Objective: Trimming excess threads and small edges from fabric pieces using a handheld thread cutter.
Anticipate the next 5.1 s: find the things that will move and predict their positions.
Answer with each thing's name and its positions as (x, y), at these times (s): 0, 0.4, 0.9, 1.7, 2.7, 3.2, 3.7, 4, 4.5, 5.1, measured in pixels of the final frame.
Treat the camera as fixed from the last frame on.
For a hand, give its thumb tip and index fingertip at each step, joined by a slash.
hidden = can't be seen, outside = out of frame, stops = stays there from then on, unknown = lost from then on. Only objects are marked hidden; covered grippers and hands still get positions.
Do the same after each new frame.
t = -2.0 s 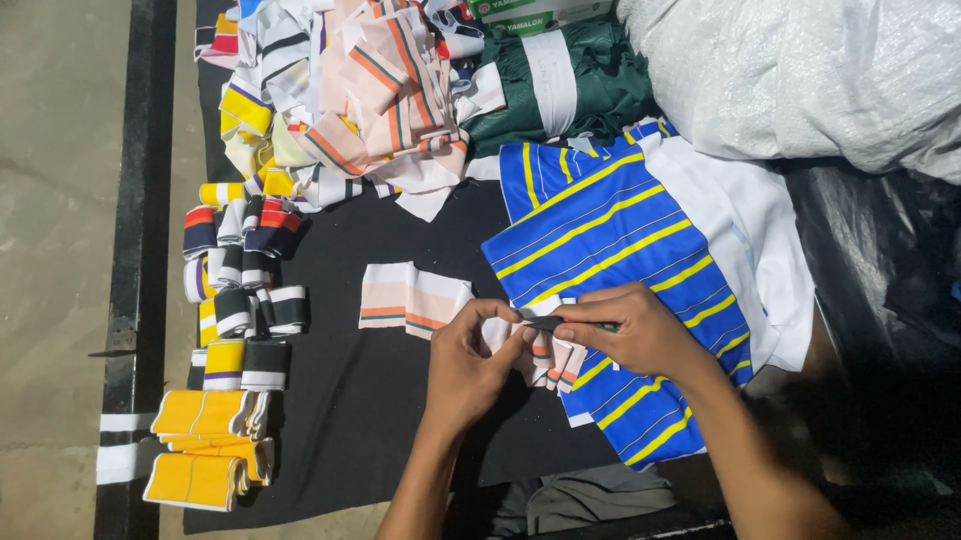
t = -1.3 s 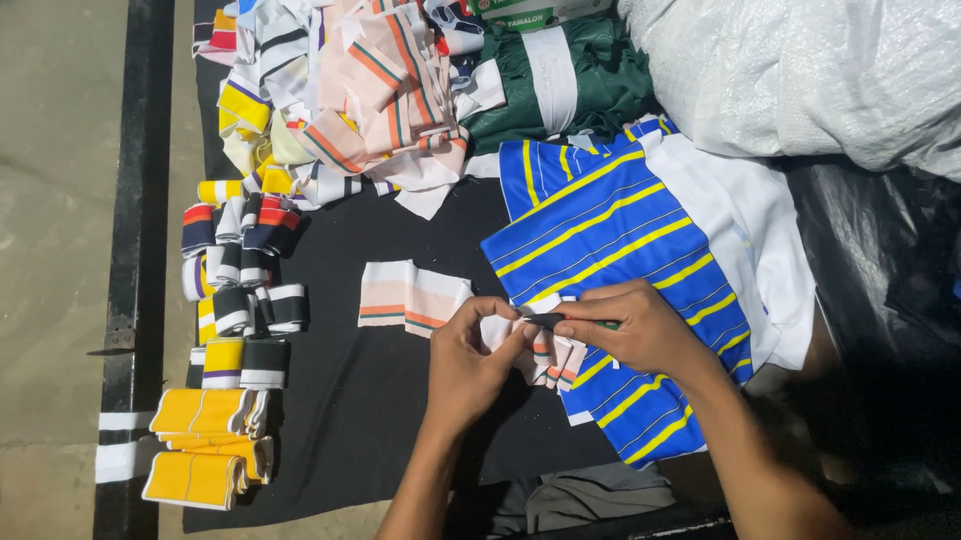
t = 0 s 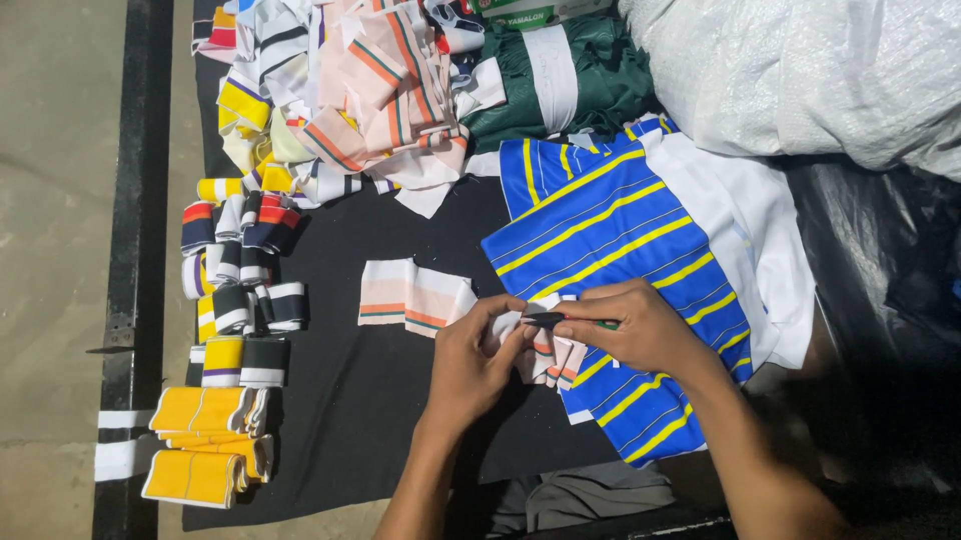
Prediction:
handheld thread cutter: (571, 320) (570, 321) (573, 321) (573, 322) (583, 303) (568, 319) (597, 308) (601, 301) stops
pink and white striped fabric strip: (494, 328) (494, 329) (497, 329) (499, 328) (491, 333) (499, 345) (508, 346) (499, 342) (495, 333) (497, 332)
left hand: (529, 334)/(522, 309) (528, 334)/(523, 309) (528, 334)/(522, 312) (529, 336)/(522, 312) (527, 326)/(521, 315) (553, 355)/(530, 349) (550, 358)/(544, 349) (527, 347)/(510, 348) (510, 331)/(514, 313) (506, 336)/(534, 335)
right hand: (561, 325)/(541, 308) (560, 323)/(539, 308) (563, 323)/(540, 308) (560, 322)/(539, 307) (565, 312)/(557, 291) (543, 348)/(531, 336) (573, 328)/(563, 327) (576, 318)/(571, 319) (573, 306)/(563, 294) (576, 313)/(565, 308)

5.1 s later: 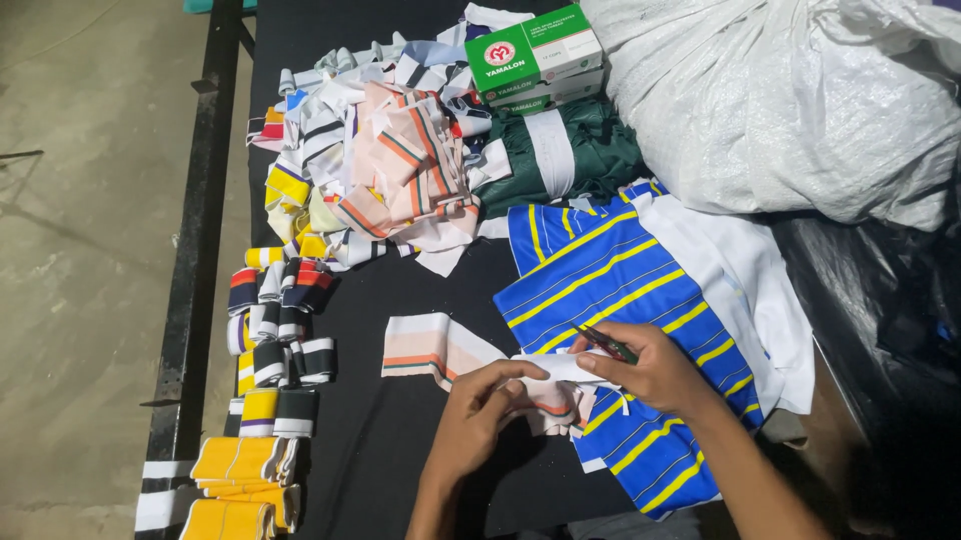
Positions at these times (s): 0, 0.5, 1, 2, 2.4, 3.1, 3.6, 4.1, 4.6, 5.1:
handheld thread cutter: (607, 343) (620, 321) (590, 372) stops
left hand: (518, 381)/(544, 380) (541, 391)/(554, 385) (543, 380)/(539, 367) (548, 380)/(546, 366) (547, 378)/(545, 364) (545, 375)/(543, 361) (548, 377)/(546, 361) stops
right hand: (583, 359)/(573, 355) (598, 331)/(586, 323) (585, 384)/(569, 379) (577, 381)/(567, 366) (577, 379)/(566, 368) (578, 375)/(569, 364) (574, 377)/(563, 365) stops

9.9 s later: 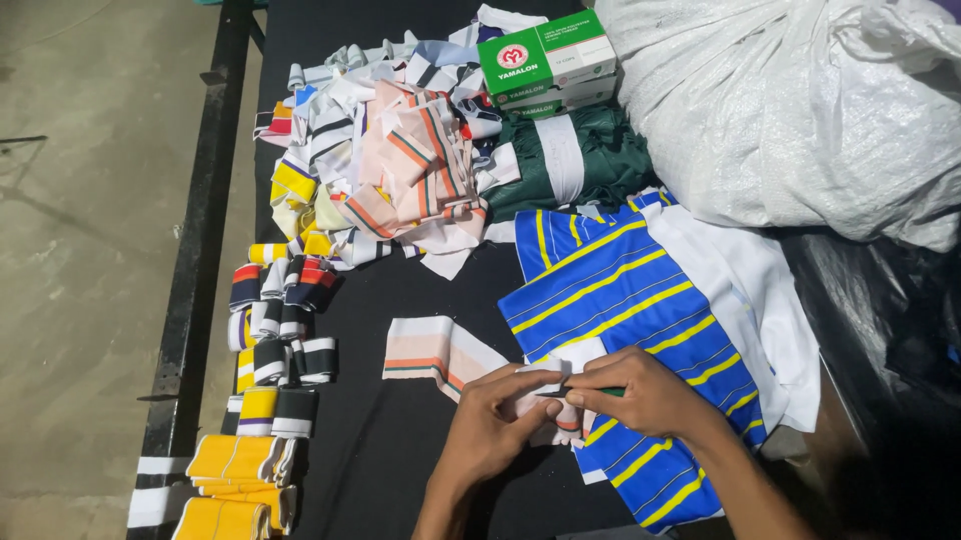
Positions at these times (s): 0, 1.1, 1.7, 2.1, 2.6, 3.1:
handheld thread cutter: (580, 391) (579, 393) (581, 393) (590, 390) (597, 375) (614, 376)
left hand: (561, 402)/(562, 375) (562, 404)/(564, 375) (564, 408)/(567, 372) (563, 407)/(564, 370) (551, 407)/(562, 375) (536, 404)/(523, 406)
right hand: (572, 398)/(560, 397) (568, 399)/(564, 404) (571, 398)/(563, 404) (582, 400)/(569, 383) (573, 385)/(559, 360) (592, 394)/(584, 388)

